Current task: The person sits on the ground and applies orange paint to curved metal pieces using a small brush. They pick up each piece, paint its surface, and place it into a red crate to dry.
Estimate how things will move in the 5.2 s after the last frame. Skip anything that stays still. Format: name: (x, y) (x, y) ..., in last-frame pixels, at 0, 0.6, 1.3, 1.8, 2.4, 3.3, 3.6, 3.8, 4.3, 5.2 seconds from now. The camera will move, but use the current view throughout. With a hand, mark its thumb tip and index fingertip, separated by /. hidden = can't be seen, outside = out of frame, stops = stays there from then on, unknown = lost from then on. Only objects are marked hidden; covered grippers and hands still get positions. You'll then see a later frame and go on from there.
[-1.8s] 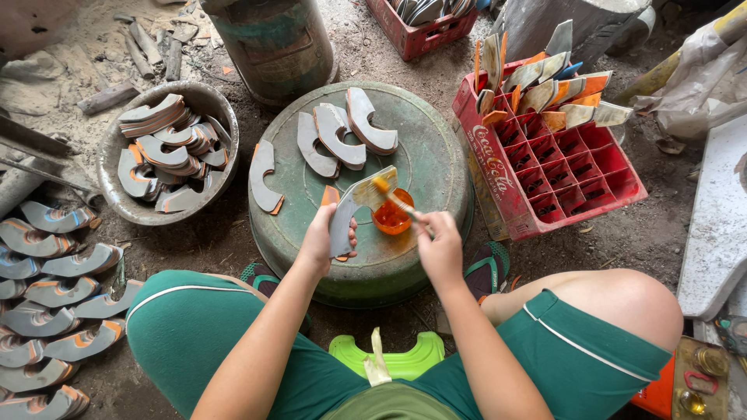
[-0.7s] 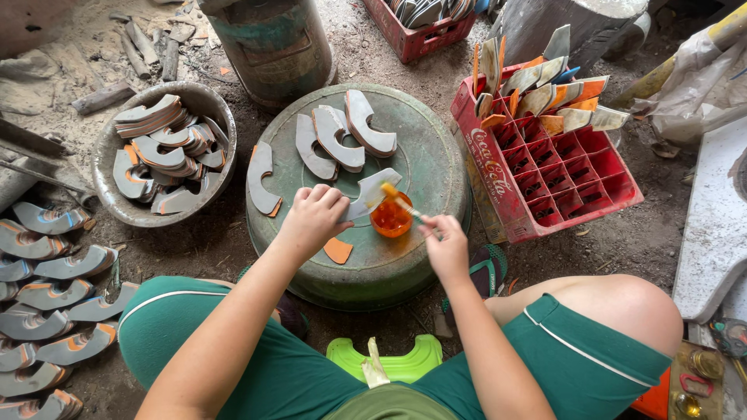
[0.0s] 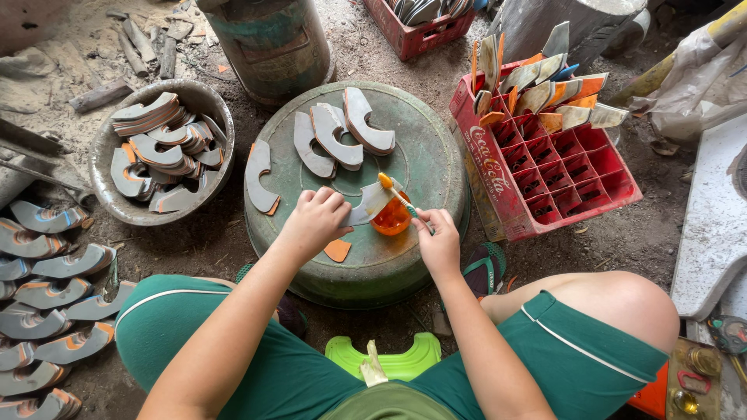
grey curved flat piece: (360, 210) (361, 210) (351, 203) (353, 205) (352, 216) (352, 202) (355, 202) (359, 206) (357, 204) (356, 193)
green and white toothbrush: (406, 204) (413, 204) (388, 221) (402, 205) (401, 209) (394, 209) (401, 201) (419, 192) (405, 203) (415, 197)
left hand: (348, 232)/(345, 208) (348, 229)/(344, 206) (347, 224)/(337, 200) (350, 227)/(342, 190) (338, 232)/(339, 202) (345, 223)/(340, 200) (347, 224)/(341, 201) (348, 228)/(342, 205) (354, 225)/(345, 202) (366, 216)/(346, 198)

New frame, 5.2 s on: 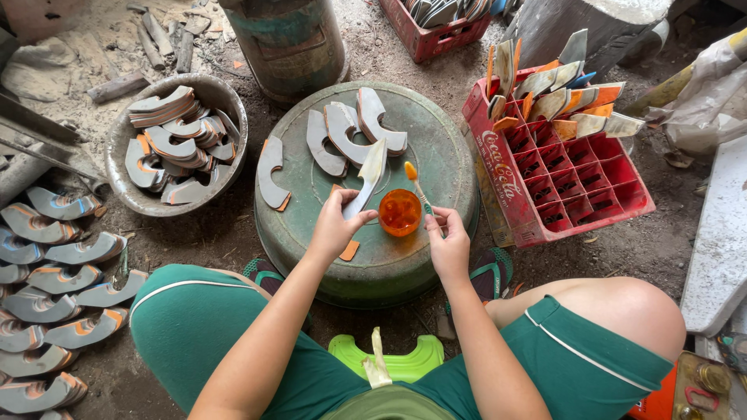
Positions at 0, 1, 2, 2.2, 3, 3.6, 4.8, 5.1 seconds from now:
grey curved flat piece: (365, 191) (375, 204) (377, 205) (377, 207) (380, 204) (409, 214) (358, 180) (354, 171)
green and white toothbrush: (424, 198) (445, 190) (413, 212) (427, 200) (442, 196) (443, 194) (424, 212) (410, 211)
left hand: (375, 215)/(354, 197) (364, 230)/(362, 202) (358, 232)/(364, 205) (352, 231)/(361, 206) (377, 239)/(358, 188) (404, 239)/(380, 192) (327, 202)/(323, 170) (327, 197)/(319, 163)
right hand: (427, 217)/(430, 210) (449, 209)/(454, 198) (425, 224)/(426, 211) (437, 215)/(439, 203) (432, 211)/(429, 216) (419, 214)/(421, 213) (437, 220)/(437, 217) (424, 212)/(425, 211)

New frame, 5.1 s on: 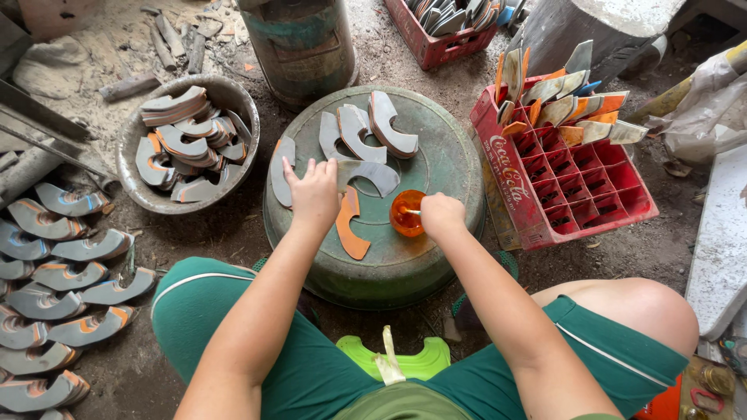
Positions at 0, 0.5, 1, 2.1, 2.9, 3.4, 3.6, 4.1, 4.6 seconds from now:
grey curved flat piece: (365, 170) (378, 177) (377, 176) (379, 183) (367, 173) (371, 174) (375, 178) (394, 188) (391, 189)
green and white toothbrush: (418, 212) (432, 228) (432, 228) (434, 227) (477, 204) (445, 227) (451, 221) (413, 219) (415, 218)
left hand: (337, 196)/(331, 162) (365, 211)/(345, 187) (365, 213)/(344, 193) (367, 217)/(347, 195) (357, 208)/(335, 187) (359, 209)/(339, 189) (362, 212)/(342, 191) (377, 218)/(364, 196) (377, 218)/(364, 197)
right hand: (432, 214)/(432, 213) (442, 245)/(449, 243) (444, 248)/(449, 243) (449, 243)/(453, 235) (483, 224)/(493, 215) (455, 243)/(454, 235) (468, 236)/(456, 233) (420, 237)/(421, 229) (418, 237)/(420, 226)

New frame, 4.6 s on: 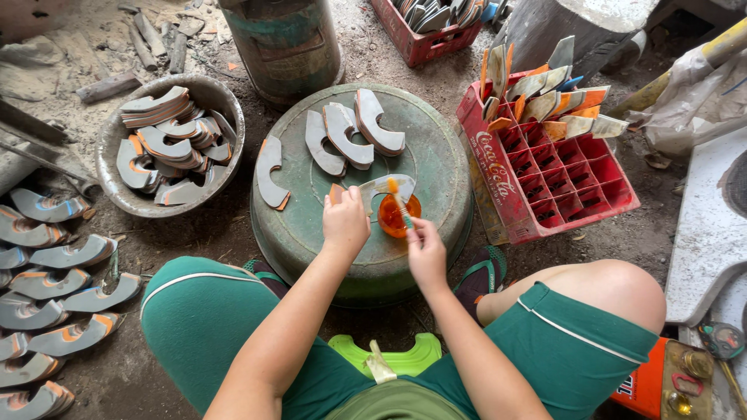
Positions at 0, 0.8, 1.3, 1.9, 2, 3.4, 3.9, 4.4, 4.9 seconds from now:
grey curved flat piece: (379, 186) (381, 185) (377, 174) (375, 173) (378, 176) (364, 170) (360, 170) (376, 178) (377, 181)
green and white toothbrush: (404, 213) (402, 205) (408, 210) (410, 210) (417, 205) (407, 209) (415, 214) (406, 205) (404, 211)
left hand: (366, 215)/(353, 194) (368, 216)/(355, 189) (365, 211)/(347, 185) (362, 210)/(343, 179) (365, 213)/(348, 183) (353, 208)/(333, 175) (350, 206)/(329, 174) (359, 213)/(346, 178) (361, 214)/(349, 181)
right hand: (407, 232)/(410, 221) (408, 225)/(411, 216) (410, 229)/(413, 220) (417, 225)/(419, 216) (419, 223)/(420, 213) (420, 227)/(422, 217) (421, 229)/(421, 223) (412, 224)/(414, 216) (410, 226)/(411, 219)

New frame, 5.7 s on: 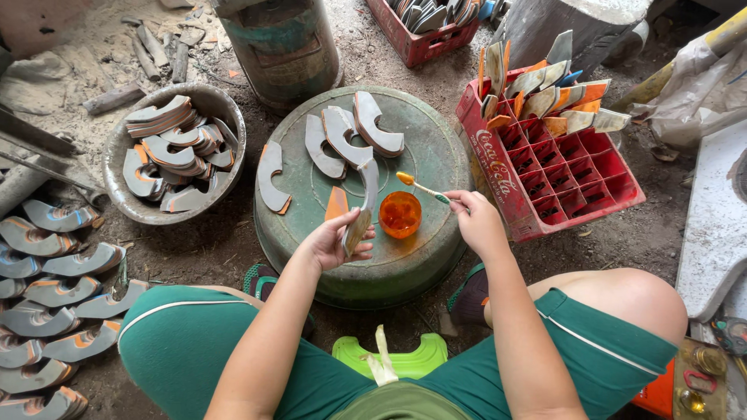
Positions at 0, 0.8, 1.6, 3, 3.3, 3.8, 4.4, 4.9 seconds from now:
grey curved flat piece: (369, 203) (382, 207) (384, 220) (401, 225) (414, 236) (423, 246) (435, 248) (418, 212)
green and white toothbrush: (433, 192) (435, 189) (432, 213) hidden hidden hidden hidden hidden
left hand: (353, 208)/(371, 227) (359, 219)/(380, 228) (360, 227)/(395, 234) (367, 238)/(410, 251) (369, 251)/(420, 272) (370, 262)/(427, 289) (352, 241)/(418, 248) (408, 259)/(395, 216)
right hand: (451, 203)/(445, 194) (436, 209)/(435, 205) (449, 224)/(448, 215) (433, 200)/(406, 202) (450, 209)/(401, 211) (447, 230)/(405, 234) (459, 255)/(418, 242) (433, 217)/(411, 204)

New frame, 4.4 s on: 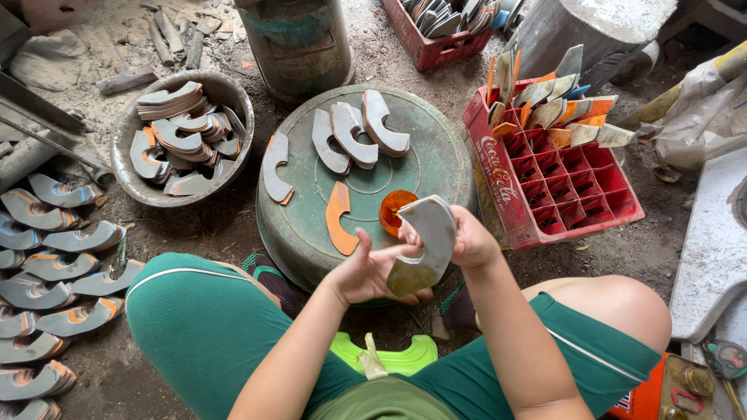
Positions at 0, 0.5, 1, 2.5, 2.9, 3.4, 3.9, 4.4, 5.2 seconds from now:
grey curved flat piece: (435, 243) (421, 207) (378, 181) (377, 189) (379, 186) (378, 186) (384, 189) (389, 190) (382, 187)
green and white toothbrush: hidden hidden (414, 227) (428, 229) (423, 221) (419, 226) (403, 224) (420, 211) (402, 218)
left hand: (354, 232)/(418, 244) (408, 252)/(398, 209) (351, 225)/(349, 190) (357, 223)/(353, 202) (356, 222)/(353, 202) (358, 222)/(354, 201) (359, 222)/(360, 203) (354, 215)/(360, 203) (348, 213)/(355, 193)
right hand: (458, 249)/(419, 236) (436, 213)/(414, 200) (420, 195)/(423, 194) (439, 244)/(437, 232) (433, 240)/(434, 227) (433, 239)/(431, 226) (418, 237)/(416, 224) (428, 231)/(424, 219) (427, 228)/(419, 215)

